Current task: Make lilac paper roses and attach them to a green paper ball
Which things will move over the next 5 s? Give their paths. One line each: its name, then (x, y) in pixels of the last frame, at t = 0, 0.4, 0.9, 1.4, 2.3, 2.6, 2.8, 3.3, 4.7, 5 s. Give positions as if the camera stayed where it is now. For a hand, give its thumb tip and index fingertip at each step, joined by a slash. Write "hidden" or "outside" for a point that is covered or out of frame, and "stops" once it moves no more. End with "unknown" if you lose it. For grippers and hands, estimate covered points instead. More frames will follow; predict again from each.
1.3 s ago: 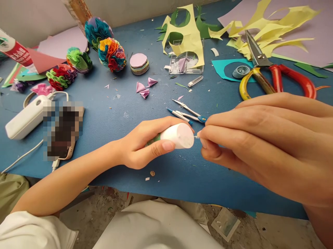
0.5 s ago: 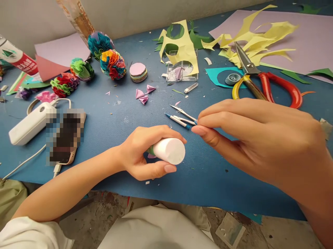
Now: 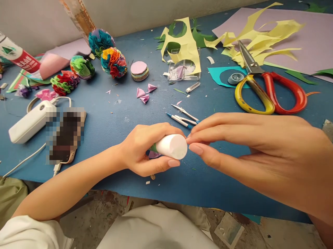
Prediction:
left hand: (179, 168)/(186, 145) (180, 167)/(186, 146) (181, 167)/(185, 143) (181, 166)/(185, 142) (183, 160)/(184, 138) (183, 159)/(185, 137) (185, 160)/(186, 138) (184, 162)/(185, 139) (182, 166)/(185, 144) (182, 167)/(184, 143)
right hand: (197, 137)/(192, 147) (194, 135)/(192, 146) (195, 135)/(192, 145) (192, 135)/(191, 144) (197, 139)/(191, 140) (201, 139)/(192, 143) (196, 137)/(188, 142) (202, 129)/(197, 137) (194, 136)/(190, 148) (191, 135)/(189, 146)

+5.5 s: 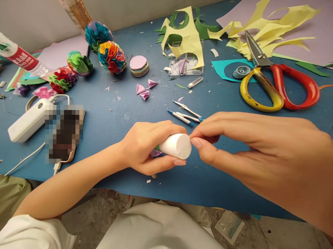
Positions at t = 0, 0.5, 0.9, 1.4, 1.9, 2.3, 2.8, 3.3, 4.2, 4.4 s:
white and green glue stick: (172, 145) (175, 147) (172, 144) (162, 138) (166, 133) (164, 130) (165, 131) (165, 132) stops
left hand: (185, 165)/(188, 141) (187, 166)/(188, 142) (186, 167)/(188, 141) (174, 161)/(182, 132) (184, 148)/(181, 126) (177, 135)/(169, 122) (180, 135)/(172, 121) (179, 137)/(172, 122) (184, 142)/(176, 126) (185, 141)/(175, 125)
right hand: (196, 133)/(194, 143) (205, 131)/(202, 142) (225, 131)/(221, 143) (209, 132)/(203, 146) (190, 134)/(190, 140) (186, 133)/(182, 138) (187, 130)/(183, 133) (192, 124)/(191, 130) (231, 104)/(230, 119) (223, 110)/(225, 134)

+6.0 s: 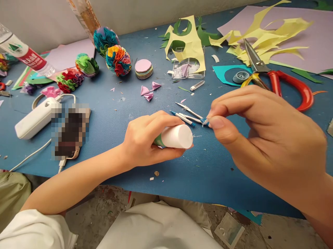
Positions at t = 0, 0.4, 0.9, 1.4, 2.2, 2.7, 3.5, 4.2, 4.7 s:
left hand: (188, 144)/(183, 128) (187, 141)/(182, 125) (183, 137)/(179, 122) (184, 137)/(180, 124) (183, 139)/(180, 125) (185, 141)/(182, 127) (188, 144)/(188, 127) (189, 144)/(187, 127) (189, 145)/(185, 126)
right hand: (213, 114)/(214, 122) (202, 114)/(207, 123) (193, 127)/(191, 132) (191, 129)/(191, 132) (193, 128)/(186, 131) (193, 138)/(191, 141) (196, 131)/(191, 136) (199, 131)/(195, 135) (201, 128)/(196, 133)

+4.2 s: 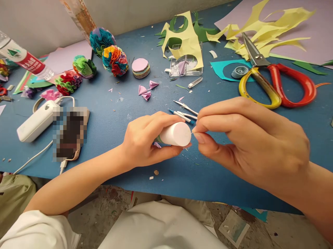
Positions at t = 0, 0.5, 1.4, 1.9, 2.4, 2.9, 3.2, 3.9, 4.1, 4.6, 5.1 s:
right hand: (195, 128)/(191, 132) (196, 125)/(192, 130) (190, 136)/(187, 137) (197, 128)/(196, 135) (211, 114)/(212, 122) (197, 121)/(205, 128) (202, 114)/(201, 126) (197, 131)/(186, 134) (195, 133)/(190, 135) (198, 125)/(186, 131) (201, 130)/(188, 130)

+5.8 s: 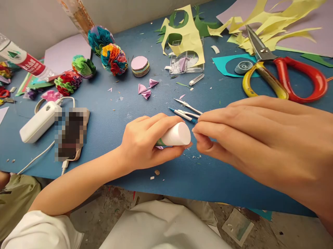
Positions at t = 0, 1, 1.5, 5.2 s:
white and green glue stick: (174, 136) (175, 137) (167, 128) (105, 84)
left hand: (187, 143)/(182, 126) (189, 144)/(183, 127) (183, 140)/(182, 114) unknown
right hand: (197, 132)/(195, 132) (194, 134)/(190, 134) (202, 117)/(207, 117) unknown

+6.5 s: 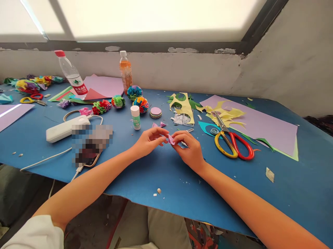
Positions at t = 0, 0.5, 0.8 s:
right hand: (171, 141)/(173, 143) (167, 143)/(173, 135) (170, 140)/(175, 133)

